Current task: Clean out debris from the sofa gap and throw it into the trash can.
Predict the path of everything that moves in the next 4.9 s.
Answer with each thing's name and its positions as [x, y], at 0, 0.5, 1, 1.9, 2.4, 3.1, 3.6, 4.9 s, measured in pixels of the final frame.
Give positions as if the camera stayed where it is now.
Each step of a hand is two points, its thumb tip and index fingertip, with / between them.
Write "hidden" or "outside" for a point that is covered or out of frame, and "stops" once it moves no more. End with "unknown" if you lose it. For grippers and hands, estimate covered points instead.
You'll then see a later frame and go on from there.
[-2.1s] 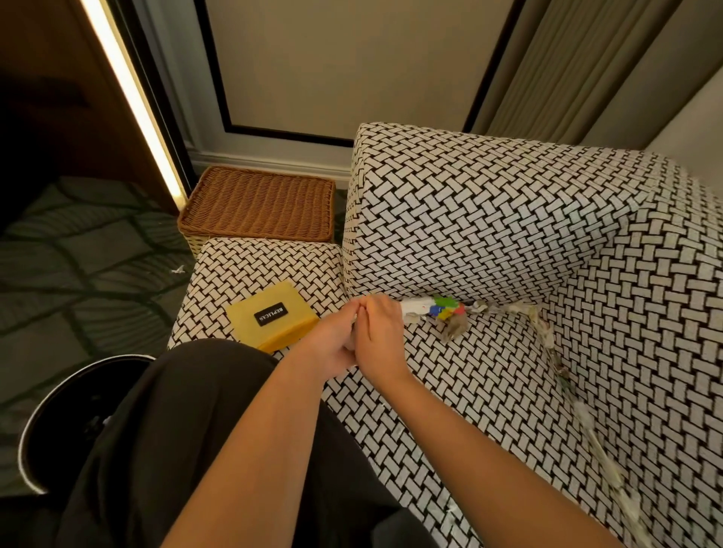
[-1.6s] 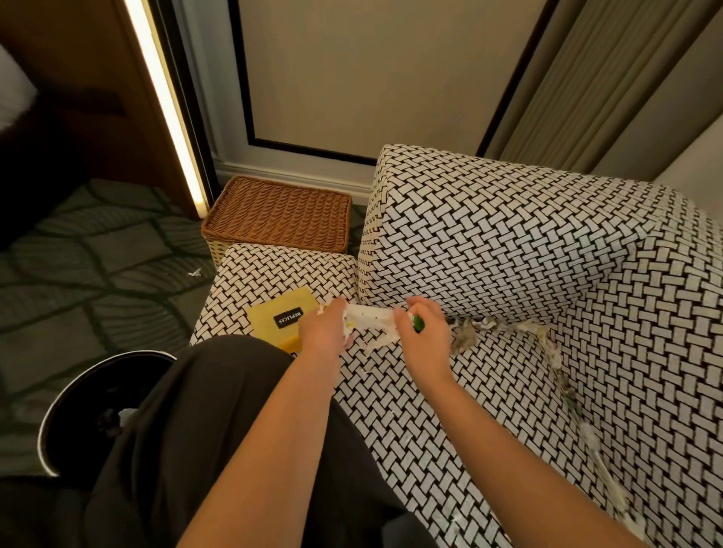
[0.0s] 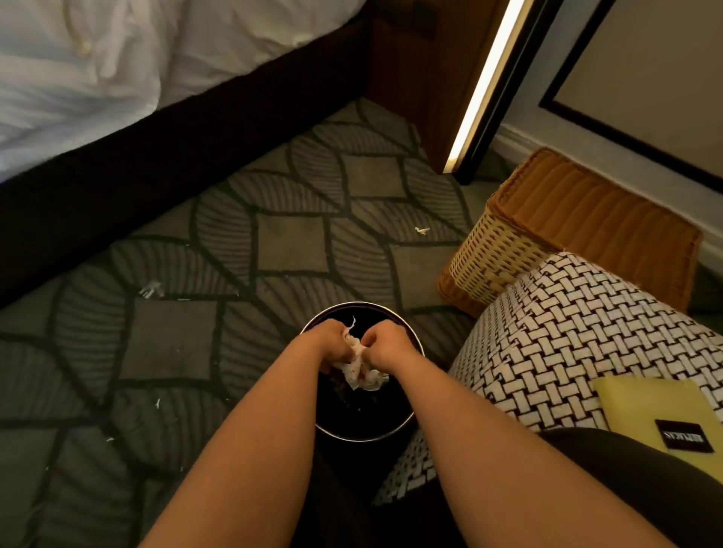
white tissue with green and blue wrappers: [360, 364] [365, 388] stops
left hand: [353, 355]/[350, 346] [356, 348]/[356, 349] [424, 343]/[421, 345] outside outside outside outside outside
right hand: [366, 355]/[358, 354] [387, 355]/[374, 352] [472, 353]/[460, 340] outside outside outside outside outside

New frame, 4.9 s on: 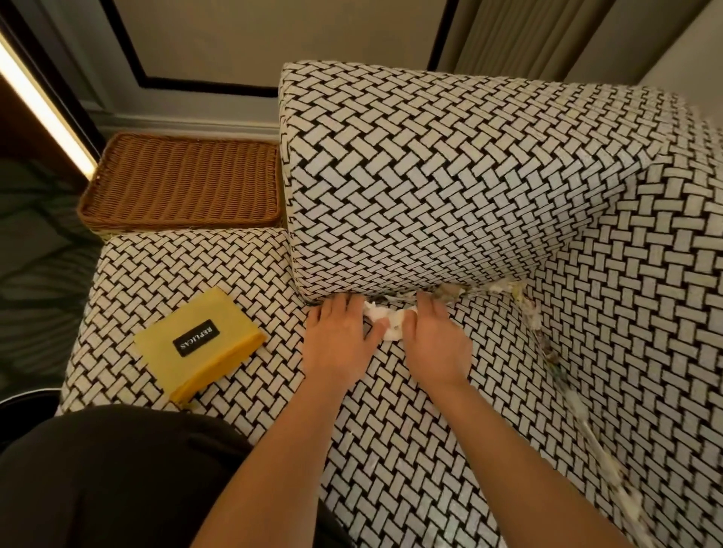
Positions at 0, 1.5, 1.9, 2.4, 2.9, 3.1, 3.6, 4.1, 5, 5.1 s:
bunch of torn white tissue: [386, 319] [395, 361] [395, 355] [374, 374] [81, 373] outside outside outside outside outside
left hand: [382, 315]/[359, 297] [379, 346]/[377, 301] [386, 329]/[375, 334] [350, 335]/[353, 353] [74, 273]/[59, 349] outside outside outside outside outside
right hand: [408, 305]/[421, 290] [406, 340]/[416, 331] [398, 333]/[401, 339] [375, 333]/[382, 353] [145, 270]/[163, 331] outside outside outside/[22, 415] outside outside

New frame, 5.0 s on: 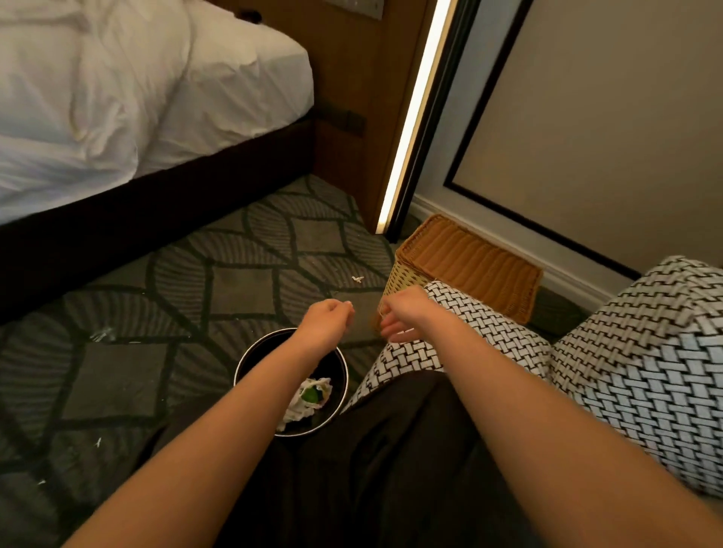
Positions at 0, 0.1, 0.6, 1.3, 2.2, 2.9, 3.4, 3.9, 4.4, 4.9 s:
crumpled brown and white paper scraps: outside outside outside outside [715, 514] [678, 497] [637, 493] [617, 480] [606, 472] [606, 472]
left hand: [349, 302]/[359, 314] [380, 295]/[392, 308] [605, 378]/[602, 392] [608, 475]/[591, 456] [659, 500]/[654, 489] [612, 454]/[624, 478] [625, 460]/[643, 494] [638, 467]/[644, 500] [627, 459]/[635, 492] [639, 461]/[646, 496]
right hand: [387, 302]/[383, 311] [421, 297]/[412, 307] [596, 374]/[574, 379] [714, 547]/outside [718, 526]/[707, 529] [673, 494]/[692, 486] [670, 480]/[661, 492] [698, 503]/outside outside [695, 510]/[675, 533]

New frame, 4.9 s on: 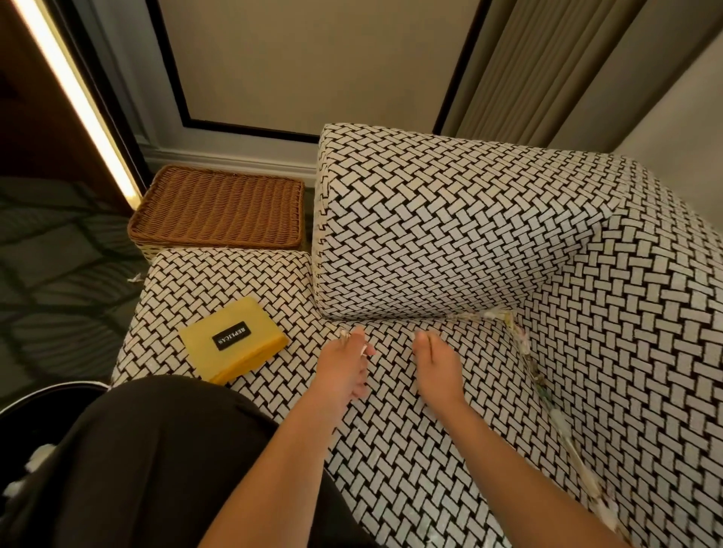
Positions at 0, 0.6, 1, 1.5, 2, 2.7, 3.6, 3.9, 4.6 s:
crumpled brown and white paper scraps: [358, 345] [149, 350] outside outside outside hidden hidden hidden hidden
small greyish paper scrap: hidden [136, 338] outside outside outside hidden hidden hidden hidden
small twisted white tissue scrap: [474, 315] hidden hidden hidden hidden hidden [477, 315] [468, 322] [439, 344]
left hand: [364, 326]/[374, 351] [129, 307]/[138, 364] outside outside outside [227, 329]/[246, 344] [398, 340]/[405, 340] [398, 335]/[408, 340] [412, 330]/[416, 325]
right hand: [418, 332]/[412, 358] [172, 315]/[165, 360] outside outside outside [333, 322]/[321, 323] [453, 314]/[471, 324] [445, 312]/[474, 320] [433, 341]/[431, 343]

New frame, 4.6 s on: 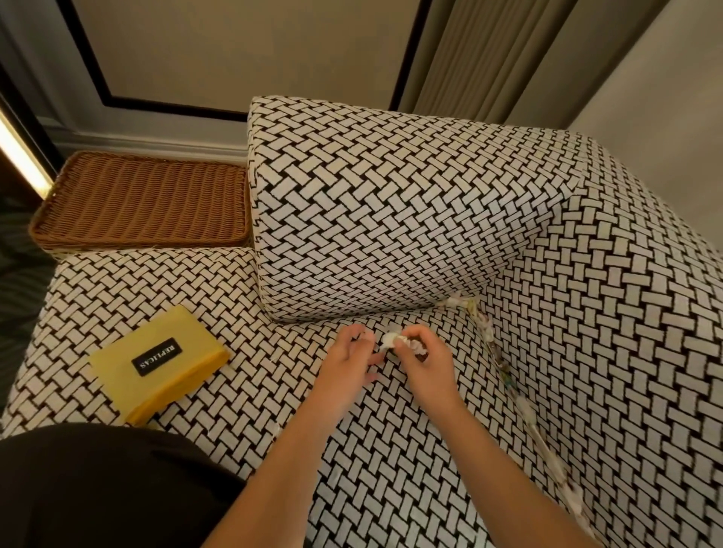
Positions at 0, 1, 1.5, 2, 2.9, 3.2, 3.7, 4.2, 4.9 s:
small twisted white tissue scrap: [400, 342] [358, 352] [356, 355] [350, 373] outside outside outside outside hidden
crumpled white tissue wad: [458, 302] [455, 298] [456, 301] [420, 338] outside outside outside outside hidden
left hand: [370, 330]/[374, 324] [346, 335]/[362, 353] [342, 339]/[357, 356] [340, 350]/[353, 367] outside outside outside outside outside
right hand: [394, 340]/[392, 342] [441, 302]/[458, 307] [456, 304]/[459, 305] [417, 337]/[418, 332] outside outside outside outside outside

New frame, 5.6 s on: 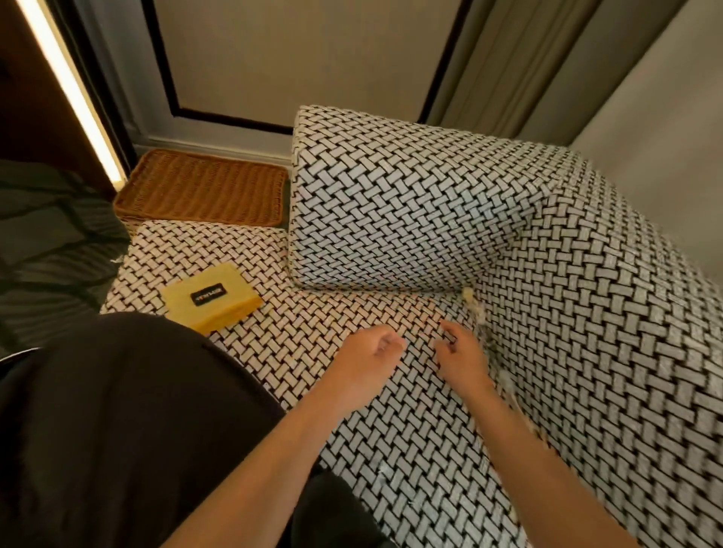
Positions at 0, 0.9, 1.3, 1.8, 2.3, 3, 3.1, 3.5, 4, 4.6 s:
yellow-stained crumpled tissue: [473, 305] hidden hidden hidden [373, 350] [364, 355] [364, 355] [367, 359] [372, 364] [364, 364]
left hand: [406, 341]/[412, 347] [379, 339]/[385, 347] [374, 341]/[382, 349] [374, 337]/[383, 343] [369, 315]/[394, 329] [361, 337]/[370, 350] [361, 338]/[370, 353] [363, 341]/[373, 357] [369, 344]/[378, 361] [364, 345]/[370, 361]
right hand: [437, 338]/[441, 321] [460, 305]/[462, 301] [468, 306]/[470, 301] [475, 307]/[472, 306] [374, 326]/[369, 325] [478, 337]/[473, 336] [478, 340]/[474, 342] [479, 337]/[480, 341] [469, 316]/[467, 332] [433, 342]/[434, 333]

